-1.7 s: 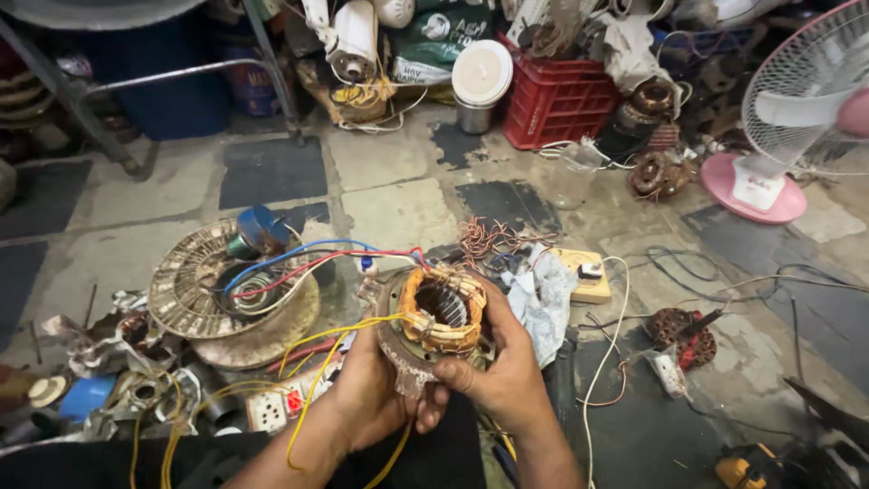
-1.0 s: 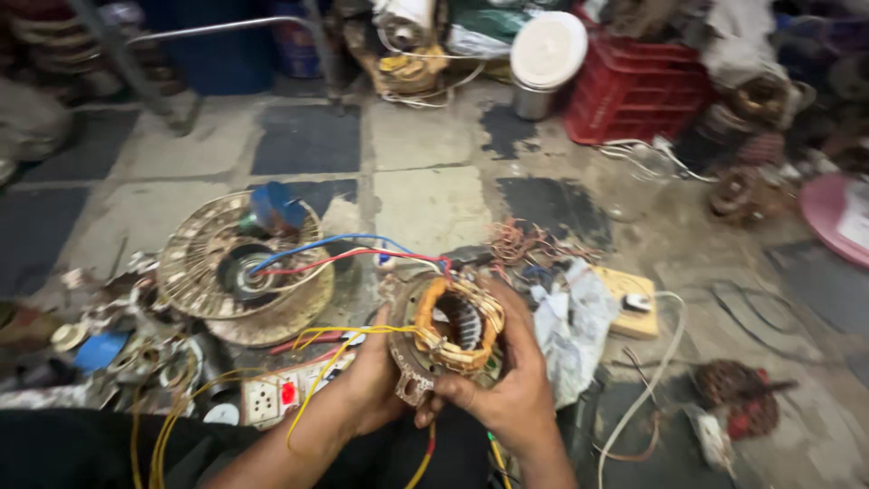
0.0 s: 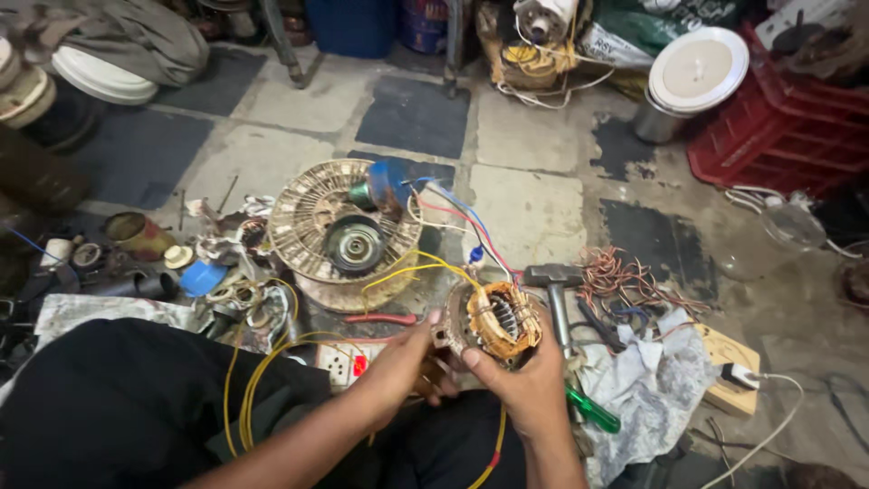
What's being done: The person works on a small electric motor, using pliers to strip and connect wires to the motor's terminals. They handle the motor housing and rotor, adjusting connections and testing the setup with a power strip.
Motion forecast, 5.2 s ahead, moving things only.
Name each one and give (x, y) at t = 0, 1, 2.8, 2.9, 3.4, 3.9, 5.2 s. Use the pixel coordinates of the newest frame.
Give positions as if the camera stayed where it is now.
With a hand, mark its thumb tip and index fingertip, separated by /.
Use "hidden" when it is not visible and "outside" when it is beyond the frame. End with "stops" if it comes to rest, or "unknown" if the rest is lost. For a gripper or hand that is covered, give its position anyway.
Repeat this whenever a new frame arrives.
copper-wound motor stator in metal housing: (497, 323) (295, 233) (251, 221) (251, 220) (240, 218) (235, 217) (246, 219)
red-handled wire cutter with black jaws: hidden outside hidden hidden (161, 165) (135, 153) (170, 163)
blue lead wire: (468, 215) (299, 155) (259, 152) (257, 150) (264, 156) (264, 156) (275, 154)
red lead wire: (466, 221) (281, 158) (167, 144) (157, 138) (124, 128) stops
left hand: (427, 312)/(456, 347) (288, 227)/(274, 223) (288, 212)/(304, 197) (292, 217)/(307, 204) (289, 213)/(293, 205) (291, 212)/(291, 206) (298, 217)/(292, 212)
right hand: (464, 354)/(497, 297) (368, 350)/(382, 313) (514, 334)/(542, 280) (484, 313)/(502, 252) (340, 228)/(322, 167) (331, 213)/(305, 161) (341, 224)/(316, 171)

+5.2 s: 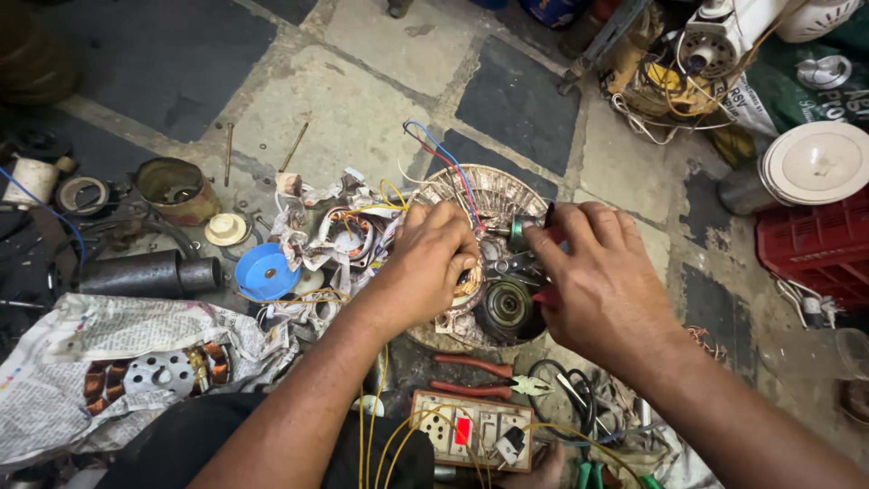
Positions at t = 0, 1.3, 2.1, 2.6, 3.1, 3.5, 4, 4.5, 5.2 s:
copper-wound motor stator in metal housing: (464, 287) (464, 281) (465, 284) (462, 275) (460, 255) (446, 267) stops
red-handled wire cutter with black jaws: (532, 276) (534, 266) (517, 255) (583, 300) (593, 335) (577, 323) (584, 321) (551, 390) (477, 398)
blue lead wire: (451, 159) (464, 159) (451, 160) (442, 161) (439, 199) (427, 189) (433, 303) (439, 431) (446, 383)
left hand: (468, 258)/(466, 253) (471, 263)/(476, 247) (462, 263)/(458, 248) (487, 274)/(458, 261) (461, 271)/(447, 258) (450, 242)/(438, 239) (467, 324)/(464, 314) (446, 383)/(452, 374) (462, 322)/(460, 324)
right hand: (545, 299)/(534, 222) (551, 292)/(543, 215) (541, 276)/(536, 234) (581, 321)/(598, 252) (570, 347)/(584, 330) (552, 329)/(583, 313) (561, 327)/(597, 305) (521, 387)/(521, 375) (446, 400)/(446, 388)

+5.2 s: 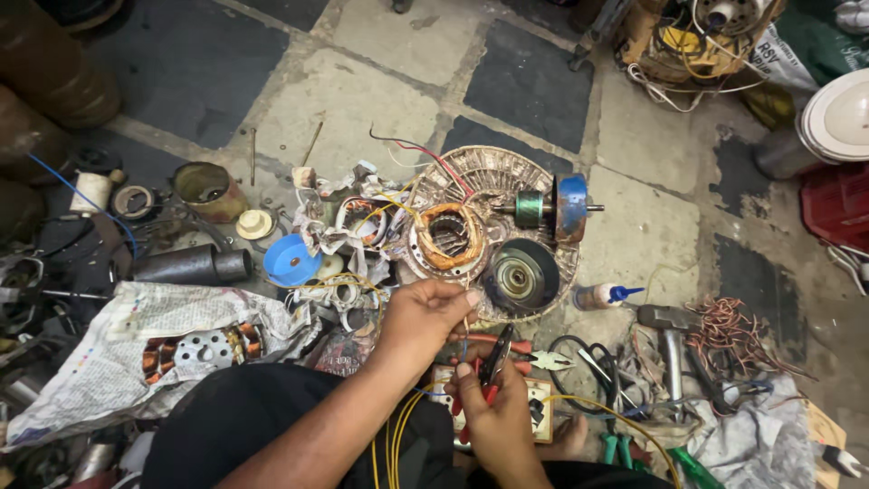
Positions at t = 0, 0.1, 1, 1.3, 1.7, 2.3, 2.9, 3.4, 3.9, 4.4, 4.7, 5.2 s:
red-handled wire cutter with black jaws: (492, 369) (491, 370) (527, 351) (521, 302) (519, 293) (524, 293) (519, 301) stops
blue lead wire: (460, 356) (460, 365) hidden hidden hidden hidden hidden (432, 308) (430, 308) (425, 314) (426, 314) (421, 308)
left hand: (472, 297)/(472, 300) (469, 304)/(472, 310) (453, 321)/(456, 312) (455, 318)/(457, 305) (452, 320)/(448, 310) (452, 308)/(442, 301) (427, 267)/(435, 247) (419, 270)/(419, 251) (424, 261)/(421, 247) (433, 251)/(437, 251) (432, 230)/(440, 222) (433, 232)/(441, 224)
right hand: (461, 372)/(462, 362) (459, 371)/(461, 359) (493, 343)/(496, 328) (476, 305)/(490, 283) (478, 295)/(487, 277) (488, 292)/(500, 280) (481, 296)/(493, 286) stops

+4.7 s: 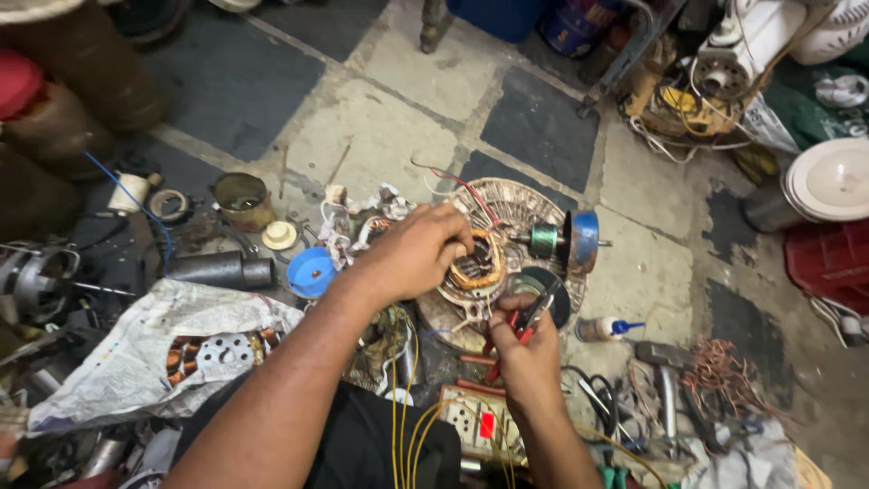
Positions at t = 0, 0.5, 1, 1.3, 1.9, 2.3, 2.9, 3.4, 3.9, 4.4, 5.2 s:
blue lead wire: (443, 331) (437, 325) (436, 326) (437, 317) stops
left hand: (456, 251)/(464, 244) (458, 253)/(466, 246) (453, 278)/(462, 268) (459, 265)/(460, 258) (453, 276)/(477, 268) (429, 271)/(447, 264) (463, 265)/(460, 258) (453, 278)/(477, 272) (444, 272)/(449, 267) (456, 279)/(466, 265) (462, 267)/(459, 261)
right hand: (493, 317)/(501, 306) (495, 318)/(504, 306) (498, 316)/(504, 304) (502, 311)/(512, 297) stops

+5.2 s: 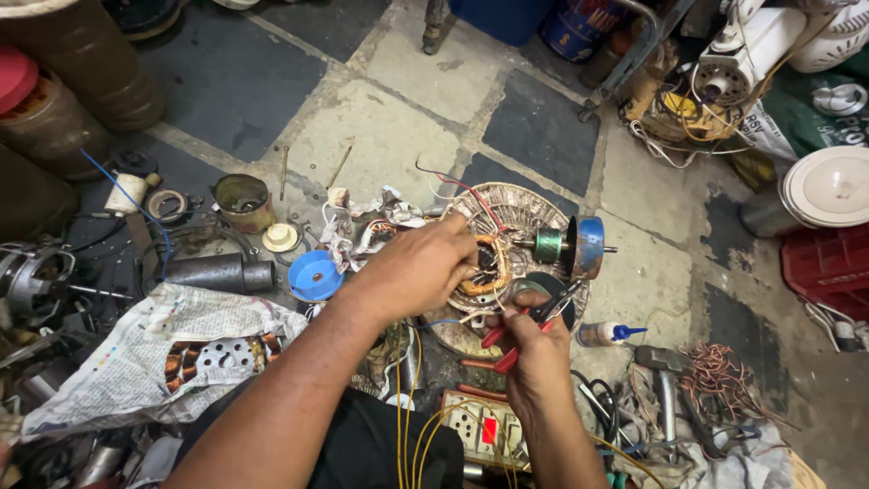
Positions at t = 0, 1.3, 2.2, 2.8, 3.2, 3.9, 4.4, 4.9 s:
red-handled wire cutter with black jaws: (546, 318) (546, 321) (554, 325) (581, 319) (592, 313) (627, 381) (610, 383) (585, 385)
blue lead wire: (445, 321) hidden (440, 324) (457, 304) (463, 306) (473, 308) stops
left hand: (467, 271)/(463, 264) (459, 314)/(469, 305) (389, 324)/(386, 315) (260, 230)/(233, 207) (484, 239)/(489, 232) (431, 201)/(432, 190) (507, 232)/(494, 222) (511, 231)/(505, 230)
right hand: (510, 311)/(520, 299) (511, 313)/(522, 300) (510, 313)/(528, 306) (535, 305)/(551, 297) (535, 311)/(545, 302) (572, 363)/(585, 346) (552, 372)/(571, 350) (550, 388)/(585, 374)

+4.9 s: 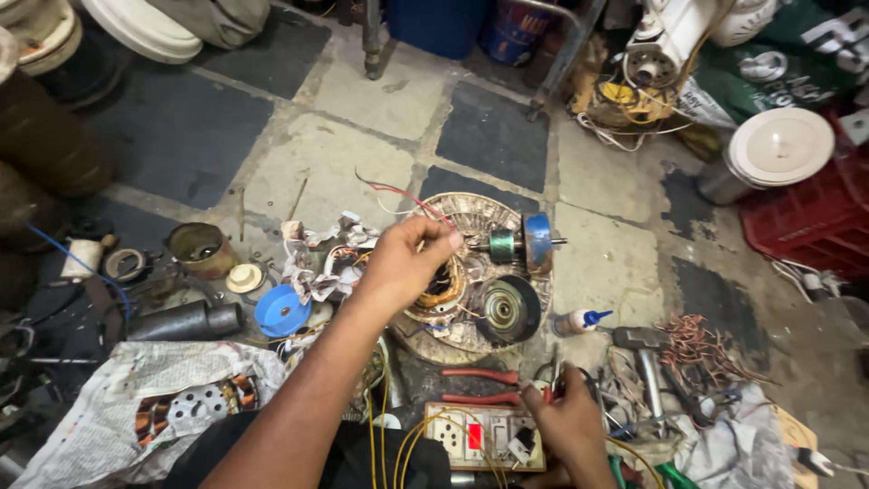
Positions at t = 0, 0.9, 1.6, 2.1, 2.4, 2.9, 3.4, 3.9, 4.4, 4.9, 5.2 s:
red-handled wire cutter with black jaws: (553, 383) (507, 450) stops
red lead wire: (407, 194) (467, 213) (560, 187) (569, 193) (573, 198) (439, 239) (362, 172) (345, 186) (361, 251) stops
left hand: (458, 243)/(454, 243) (496, 289)/(495, 280) (502, 277)/(497, 268) (507, 275)/(507, 271) (504, 272)/(494, 263) (483, 241)/(477, 236) (464, 221)/(454, 220) (458, 216)/(446, 215) (463, 237)/(453, 240) stops
right hand: (530, 392)/(565, 371) (518, 278)/(503, 274) (541, 242)/(541, 241) (531, 246)/(537, 244) (531, 247)/(538, 244) (460, 275)/(455, 267) (459, 265)/(460, 260) (459, 263)/(460, 255) stops

